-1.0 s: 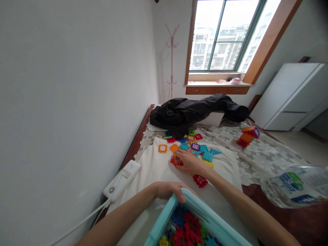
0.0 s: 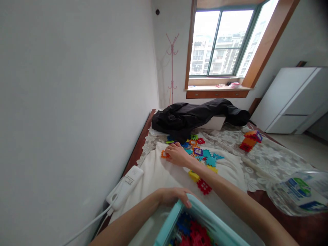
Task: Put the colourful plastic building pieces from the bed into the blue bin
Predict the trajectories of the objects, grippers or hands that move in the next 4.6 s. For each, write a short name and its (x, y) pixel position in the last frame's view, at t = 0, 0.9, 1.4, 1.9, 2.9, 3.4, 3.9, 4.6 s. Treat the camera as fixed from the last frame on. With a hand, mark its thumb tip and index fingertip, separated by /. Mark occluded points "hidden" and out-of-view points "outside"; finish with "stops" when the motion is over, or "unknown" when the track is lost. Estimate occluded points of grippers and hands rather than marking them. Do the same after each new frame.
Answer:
light blue plastic bin: (200, 229) (199, 230) (201, 233) (201, 233) (203, 235) (200, 234) (203, 235) (204, 239)
stack of pieces with orange window tile: (166, 154) (176, 157) (206, 185) (200, 192) (217, 166) (210, 160) (215, 156) (218, 156)
right hand: (167, 157)/(167, 156) (175, 161)/(176, 155) (205, 193)/(197, 180) (197, 200)/(191, 193) (213, 168)/(212, 165) (213, 164)/(205, 157) (212, 159)/(209, 152) (216, 161)/(214, 153)

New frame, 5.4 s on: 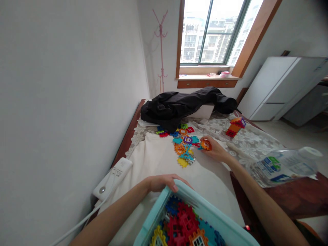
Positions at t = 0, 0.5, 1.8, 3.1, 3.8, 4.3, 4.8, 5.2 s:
light blue plastic bin: (190, 221) (184, 220) (188, 216) (188, 216) (189, 217) (189, 218) (189, 219) (192, 232)
stack of pieces with orange window tile: (206, 144) (188, 226) hidden hidden hidden hidden hidden hidden
bunch of turquoise, orange and yellow pieces: (186, 159) (186, 159) (183, 163) (174, 156) (183, 167) stops
left hand: (174, 194)/(190, 197) (174, 192)/(185, 191) (173, 193)/(190, 192) (173, 193)/(191, 192) (174, 194)/(189, 194) stops
right hand: (203, 149)/(201, 141) outside/(179, 216) (182, 168)/(178, 163) (173, 159)/(171, 156) (178, 169)/(174, 160) (191, 151)/(187, 148) (190, 150)/(191, 153) (187, 156)/(186, 150)

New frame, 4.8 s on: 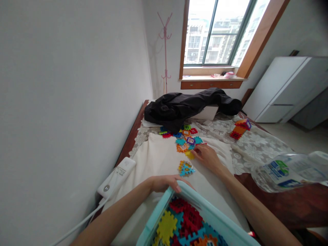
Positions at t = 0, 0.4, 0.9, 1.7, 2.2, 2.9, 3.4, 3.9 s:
light blue plastic bin: (192, 221) (195, 234) (196, 240) (196, 241) (195, 239) (195, 241) (195, 242) (189, 232)
bunch of turquoise, orange and yellow pieces: (186, 169) (186, 169) (186, 169) (186, 169) (186, 169) (182, 175) (187, 176) (190, 171)
left hand: (177, 194)/(192, 197) (178, 194)/(190, 197) (177, 196)/(189, 198) (177, 196)/(189, 198) (177, 196)/(189, 198) (177, 195)/(188, 199) (175, 190)/(186, 194) (172, 175)/(179, 175)
right hand: (193, 151)/(194, 154) (190, 157)/(189, 152) (188, 162)/(186, 158) (197, 162)/(186, 160) (193, 157)/(192, 153) (179, 182)/(175, 171) (182, 177)/(180, 177) (184, 176)/(188, 175)

